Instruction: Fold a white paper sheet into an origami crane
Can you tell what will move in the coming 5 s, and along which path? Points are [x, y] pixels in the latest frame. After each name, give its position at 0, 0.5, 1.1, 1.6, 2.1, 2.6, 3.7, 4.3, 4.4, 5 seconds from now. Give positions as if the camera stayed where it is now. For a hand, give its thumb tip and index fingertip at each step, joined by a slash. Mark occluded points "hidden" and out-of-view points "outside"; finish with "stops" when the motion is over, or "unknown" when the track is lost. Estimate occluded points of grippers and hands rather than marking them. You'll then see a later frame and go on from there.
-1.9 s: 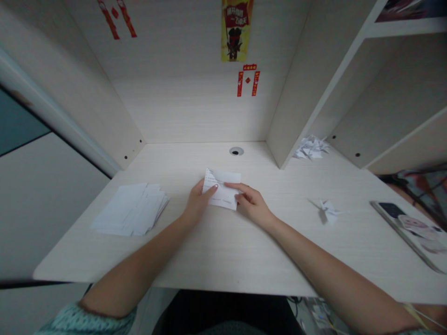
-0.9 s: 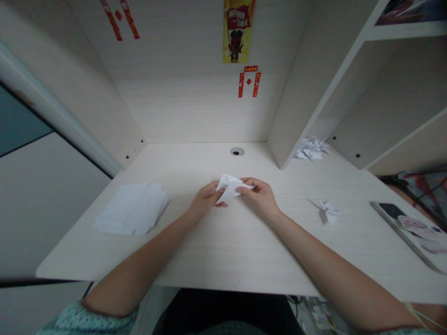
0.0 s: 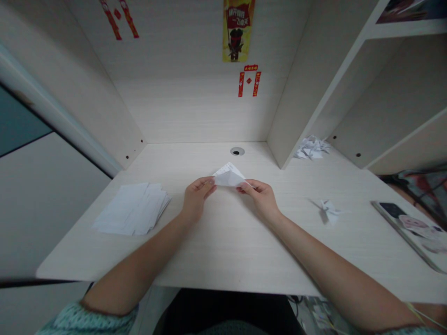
white paper sheet with printed text: [229, 177] [230, 175] [225, 189] [224, 191] [223, 192] [223, 192] [227, 200] stops
left hand: [214, 181]/[214, 179] [208, 176]/[209, 173] [222, 185]/[219, 180] [220, 182]/[219, 189] [218, 182]/[216, 192] [218, 181]/[215, 193] [227, 191]/[222, 198] [227, 190]/[226, 184] [228, 190]/[225, 182] [228, 192]/[229, 197]
right hand: [240, 184]/[238, 185] [246, 180]/[243, 186] [234, 192]/[233, 188] stops

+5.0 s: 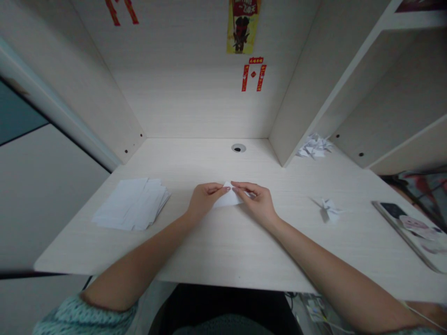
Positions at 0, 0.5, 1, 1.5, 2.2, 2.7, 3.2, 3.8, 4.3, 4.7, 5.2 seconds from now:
white paper sheet with printed text: [228, 196] [232, 187] [227, 183] [231, 181] [232, 185] [227, 179] [228, 180] [227, 190] [224, 192] [221, 190] [195, 169]
left hand: [229, 189]/[230, 194] [225, 183]/[225, 189] [221, 179]/[219, 187] [233, 191]/[232, 193] [237, 196]/[233, 203] [232, 191]/[229, 197] [231, 191]/[232, 192] [227, 186]/[224, 194] [227, 187]/[223, 195] [223, 183]/[221, 191] [195, 162]/[196, 165]
right hand: [236, 189]/[232, 184] [229, 192]/[235, 203] [228, 191]/[228, 198] [234, 188]/[238, 201] [254, 174]/[253, 185] [266, 170]/[260, 175] [236, 187]/[233, 192] [234, 190]/[231, 197] [229, 195]/[230, 207] [226, 201]/[225, 208] [218, 219]/[220, 226]

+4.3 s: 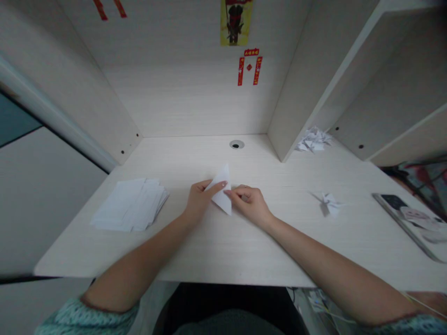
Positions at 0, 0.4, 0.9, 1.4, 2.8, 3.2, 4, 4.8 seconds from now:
white paper sheet with printed text: [223, 190] [219, 188] [192, 168] [216, 180] [229, 176] [232, 183] [229, 173] [230, 185]
left hand: [226, 185]/[222, 193] [221, 181]/[219, 189] [192, 161]/[193, 164] [217, 177]/[215, 184] [221, 179]/[223, 176] [225, 184]/[226, 182] [216, 180]/[220, 178] [227, 184]/[226, 185]
right hand: [227, 193]/[229, 205] [224, 199]/[224, 205] [218, 217]/[220, 224] [224, 198]/[224, 199] [243, 176]/[238, 182] [245, 176]/[241, 184] [239, 183]/[238, 172] [234, 186]/[232, 188]

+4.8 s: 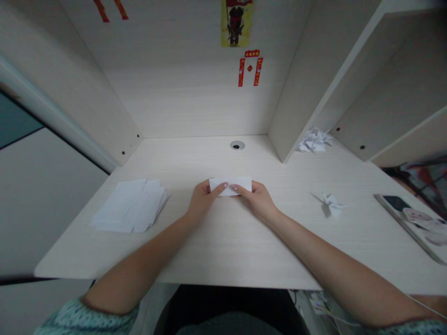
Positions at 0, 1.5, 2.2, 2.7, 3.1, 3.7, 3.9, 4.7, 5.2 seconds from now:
left hand: [227, 185]/[227, 186] [225, 183]/[226, 179] [226, 185]/[226, 176] [225, 184]/[227, 179] [227, 186]/[229, 183] [227, 186]/[228, 185] [228, 186]/[228, 185] [226, 184]/[226, 178] [224, 182]/[222, 175]
right hand: [235, 186]/[233, 189] [240, 180]/[239, 182] [238, 183]/[238, 188] [236, 184]/[236, 189] [238, 183]/[237, 190] [238, 182]/[241, 176] [238, 182]/[241, 179] [236, 183]/[237, 179] [224, 194]/[229, 198]

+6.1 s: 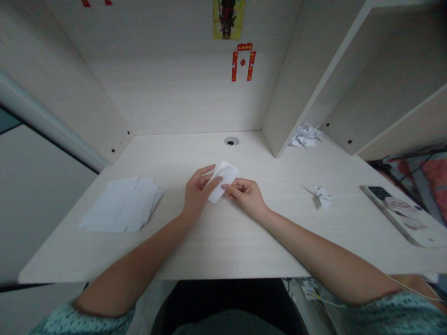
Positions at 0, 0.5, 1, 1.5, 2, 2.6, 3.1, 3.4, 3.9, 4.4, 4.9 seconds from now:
white paper sheet with printed text: [221, 180] [224, 177] [223, 176] [223, 177] [217, 172] [215, 191] [206, 185] [206, 183] [205, 183] [193, 176] [210, 178]
left hand: [222, 178]/[214, 166] [225, 182]/[219, 175] [225, 182]/[218, 175] [225, 184]/[218, 176] [219, 179]/[213, 174] [223, 182]/[220, 186] [213, 173]/[209, 180] [211, 172]/[209, 176] [210, 170]/[208, 174] [197, 162]/[196, 163] [208, 168]/[215, 169]
right hand: [223, 186]/[227, 193] [228, 182]/[230, 192] [228, 181]/[230, 190] [234, 174]/[234, 181] [234, 174]/[231, 178] [222, 188]/[224, 196] [216, 198]/[219, 204] [217, 197]/[221, 204] [219, 195]/[224, 203] [219, 201]/[224, 207] [226, 199]/[214, 185]

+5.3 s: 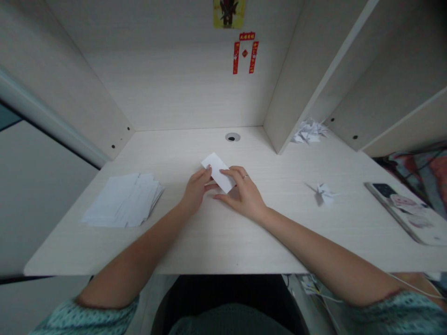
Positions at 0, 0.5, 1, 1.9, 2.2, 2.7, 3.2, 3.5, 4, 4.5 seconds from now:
white paper sheet with printed text: [219, 172] [219, 172] [219, 168] [225, 167] [227, 173] [226, 180] [224, 180] [225, 180] [227, 177] [226, 182]
left hand: [213, 167]/[220, 170] [223, 176]/[224, 169] [212, 168]/[214, 162] [217, 177]/[221, 170] [209, 165]/[219, 166] [225, 179]/[226, 169] stops
right hand: [216, 197]/[221, 172] [231, 181]/[224, 173] [238, 172]/[237, 158] [237, 172]/[241, 178] [237, 171]/[240, 174] [234, 175]/[237, 163] [238, 171]/[236, 166] [239, 171]/[236, 166] [225, 182]/[231, 191] [238, 171]/[235, 169]

